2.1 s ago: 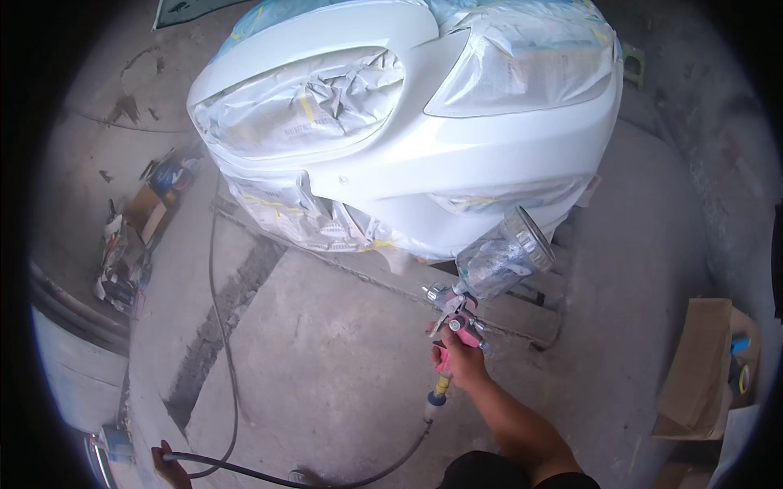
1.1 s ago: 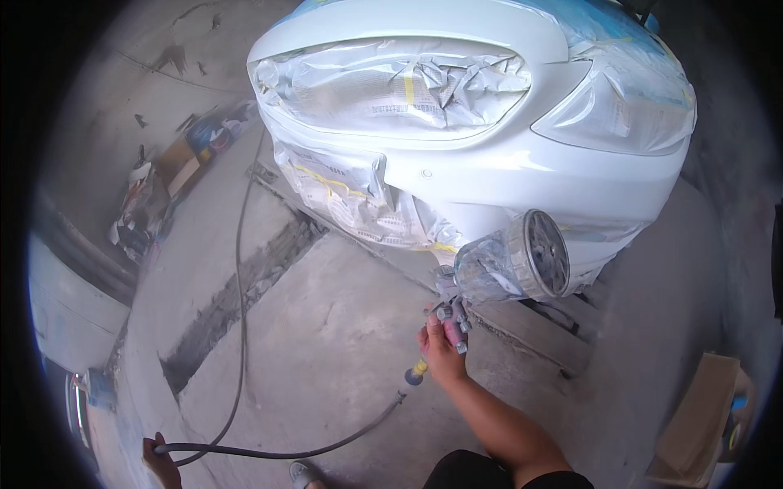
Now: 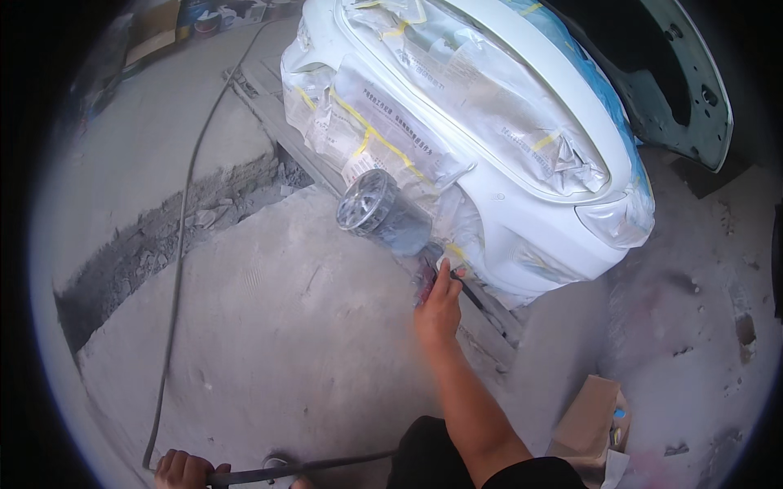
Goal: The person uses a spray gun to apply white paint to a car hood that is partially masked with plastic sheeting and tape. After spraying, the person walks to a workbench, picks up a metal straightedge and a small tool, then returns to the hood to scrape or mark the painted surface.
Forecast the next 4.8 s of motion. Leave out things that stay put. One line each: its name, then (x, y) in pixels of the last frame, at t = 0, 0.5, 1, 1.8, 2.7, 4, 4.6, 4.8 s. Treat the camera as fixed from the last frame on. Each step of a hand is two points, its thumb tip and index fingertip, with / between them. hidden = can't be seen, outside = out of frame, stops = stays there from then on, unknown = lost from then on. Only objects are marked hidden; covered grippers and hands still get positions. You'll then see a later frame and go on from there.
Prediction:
paint spray gun with cup: (420, 247) (438, 278) (372, 259) (569, 344) (584, 346) (557, 338) (568, 349) (565, 338)
black air hose: (306, 467) (274, 474) (298, 470) (359, 453) (382, 426) (321, 438) (313, 425) (322, 429)
left hand: (221, 470)/(210, 475) (201, 465)/(191, 466) (207, 466)/(195, 471) (222, 462)/(213, 476) (265, 442)/(257, 446) (204, 452)/(197, 458) (197, 460)/(186, 466) (212, 448)/(187, 446)
right hand: (425, 298)/(450, 263) (442, 324)/(462, 300) (400, 305)/(413, 264) (548, 355)/(539, 360) (568, 355)/(560, 360) (547, 351)/(537, 348) (555, 356)/(545, 357) (556, 352)/(545, 350)

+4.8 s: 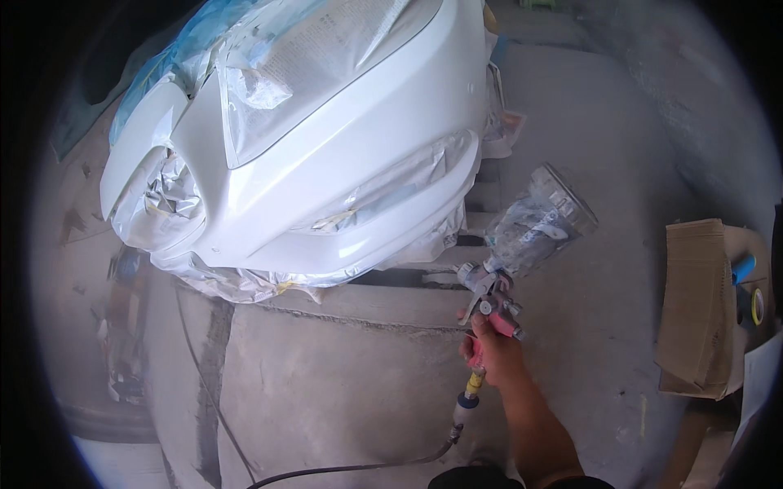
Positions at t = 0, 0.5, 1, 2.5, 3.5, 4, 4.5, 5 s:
paint spray gun with cup: (499, 267) (607, 199) (502, 265) (565, 180) (576, 153) (582, 150) (591, 169) (624, 111)
black air hose: (355, 467) (387, 443) (222, 413) (462, 446) (462, 398) (476, 398) (475, 382) (501, 357)
left hand: outside outside outside (317, 485)/outside (355, 463)/(342, 474) (364, 465)/(357, 475) (369, 458)/(366, 467) (381, 452)/(375, 457)
right hand: (477, 317)/(467, 316) (570, 239)/(575, 245) (493, 310)/(488, 320) (573, 206)/(574, 222) (578, 176)/(574, 185) (586, 173)/(581, 183) (601, 200)/(595, 199) (614, 148)/(608, 151)

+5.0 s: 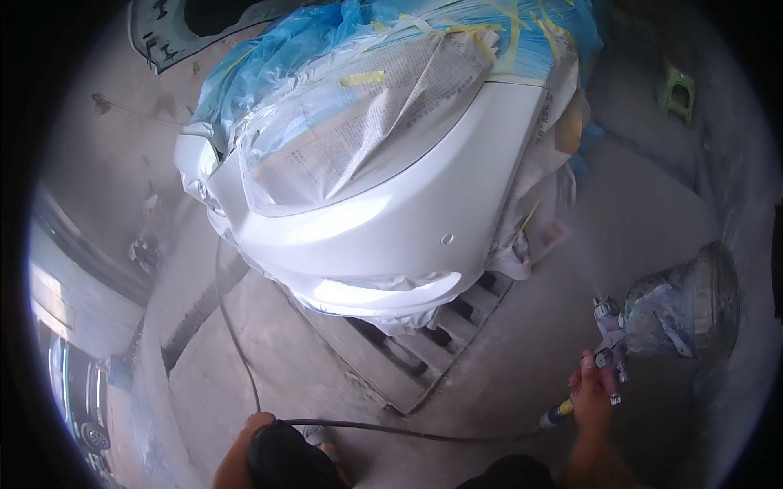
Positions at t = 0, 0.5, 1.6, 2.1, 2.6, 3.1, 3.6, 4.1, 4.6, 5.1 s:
paint spray gun with cup: (633, 325) (523, 394) (691, 354) (731, 237) (320, 366) (717, 347) (615, 276) (731, 224) (736, 158) (669, 227)
black air hose: (404, 432) (391, 432) (409, 449) outside outside outside outside outside outside outside
left hand: (274, 427)/(270, 427) (276, 430)/(272, 430) (274, 430)/(271, 429) (244, 447)/(242, 443) (194, 451)/(194, 445) (197, 457)/(196, 449) (240, 488)/(232, 475) outside outside outside
right hand: (583, 359)/(579, 355) (493, 417)/(495, 402) (616, 403)/(614, 392) (667, 348)/(650, 358) (251, 419)/(262, 415) outside (566, 407)/(557, 391) (713, 285)/(699, 285) (729, 196)/(721, 211) (672, 266)/(658, 267)

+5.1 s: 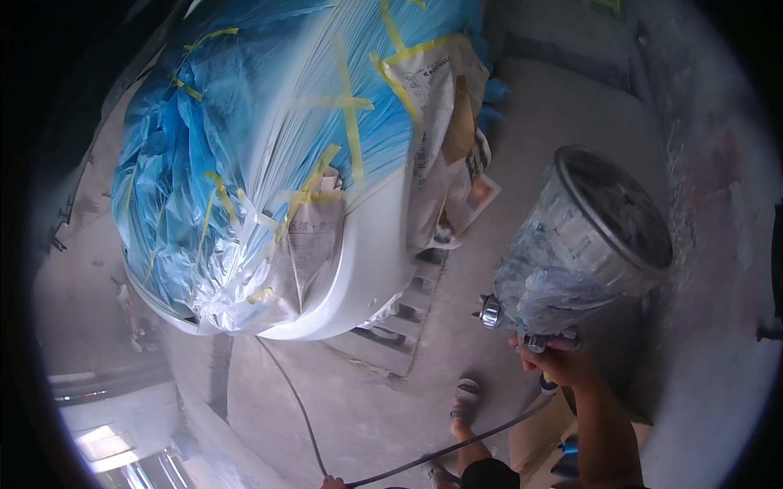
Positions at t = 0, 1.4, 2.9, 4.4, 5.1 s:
paint spray gun with cup: (538, 300) (550, 232) (540, 386) outside outside
black air hose: (447, 450) (460, 464) (429, 453) (409, 477) outside
left hand: (355, 487)/(338, 485) (356, 487)/(340, 485) (346, 483)/(334, 481) outside outside
right hand: (524, 349)/(517, 341) (554, 271)/(538, 266) (507, 396)/(508, 382) outside/(427, 487) outside

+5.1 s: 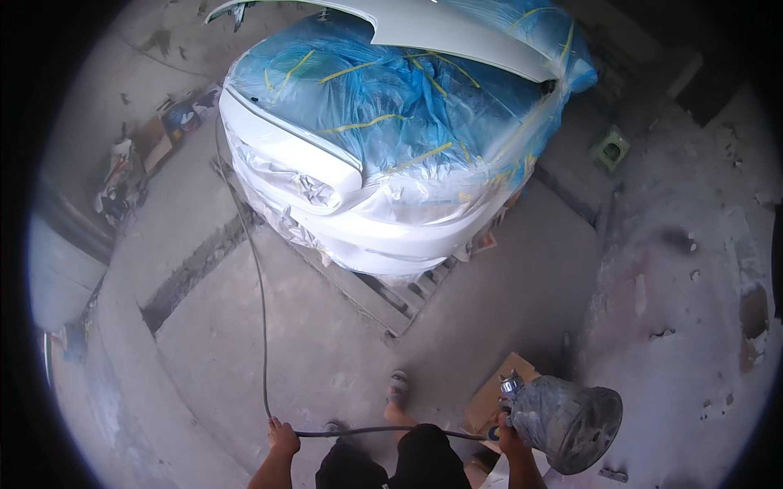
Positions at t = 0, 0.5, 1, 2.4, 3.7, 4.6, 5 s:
paint spray gun with cup: (536, 408) (539, 373) (512, 393) outside (204, 263) (105, 176) (119, 143)
black air hose: (385, 428) (368, 428) (353, 428) (284, 463) (194, 366) (116, 267) (105, 234)
left hand: (291, 437)/(285, 429) (266, 430)/(262, 423) (253, 428)/(249, 421) (191, 442)/(188, 434) (133, 385)/(131, 389) (76, 261)/(76, 265) (72, 224)/(72, 223)
right hand: (499, 418)/(500, 408) (498, 387)/(494, 376) (467, 405)/(466, 383) outside (182, 278)/(187, 262) (108, 188)/(118, 179) (119, 157)/(126, 150)

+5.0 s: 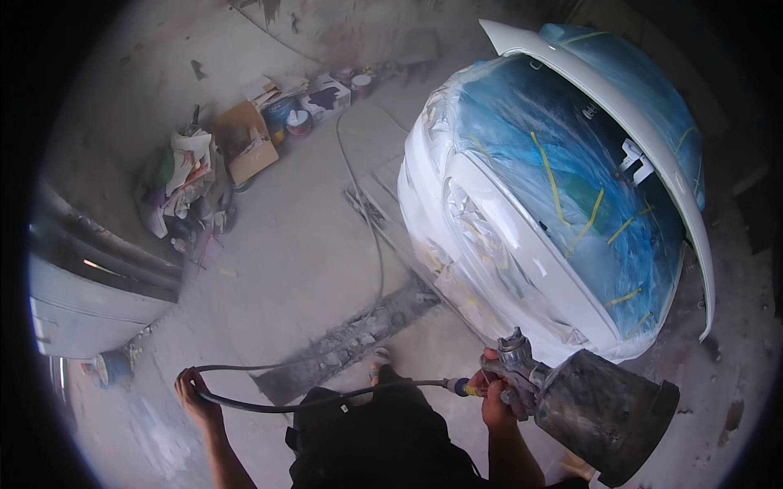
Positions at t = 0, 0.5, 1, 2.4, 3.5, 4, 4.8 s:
paint spray gun with cup: (553, 391) (446, 347) (285, 327) (197, 233) (194, 297) (209, 153) (297, 72)
black air hose: (318, 401) (244, 324) (197, 281) (223, 201) (210, 209) (233, 175) (269, 125)
left hand: (194, 374)/(192, 371) (166, 264)/(165, 262) (147, 214)/(148, 215) (239, 131)/(238, 131) (231, 141)/(233, 137) (249, 116)/(252, 114) (276, 77)/(279, 76)
right hand: (491, 378)/(488, 354) (384, 321)/(395, 303) (259, 288)/(303, 268) (216, 206)/(249, 225) (196, 255)/(223, 265) (223, 138)/(244, 152) (300, 70)/(324, 92)

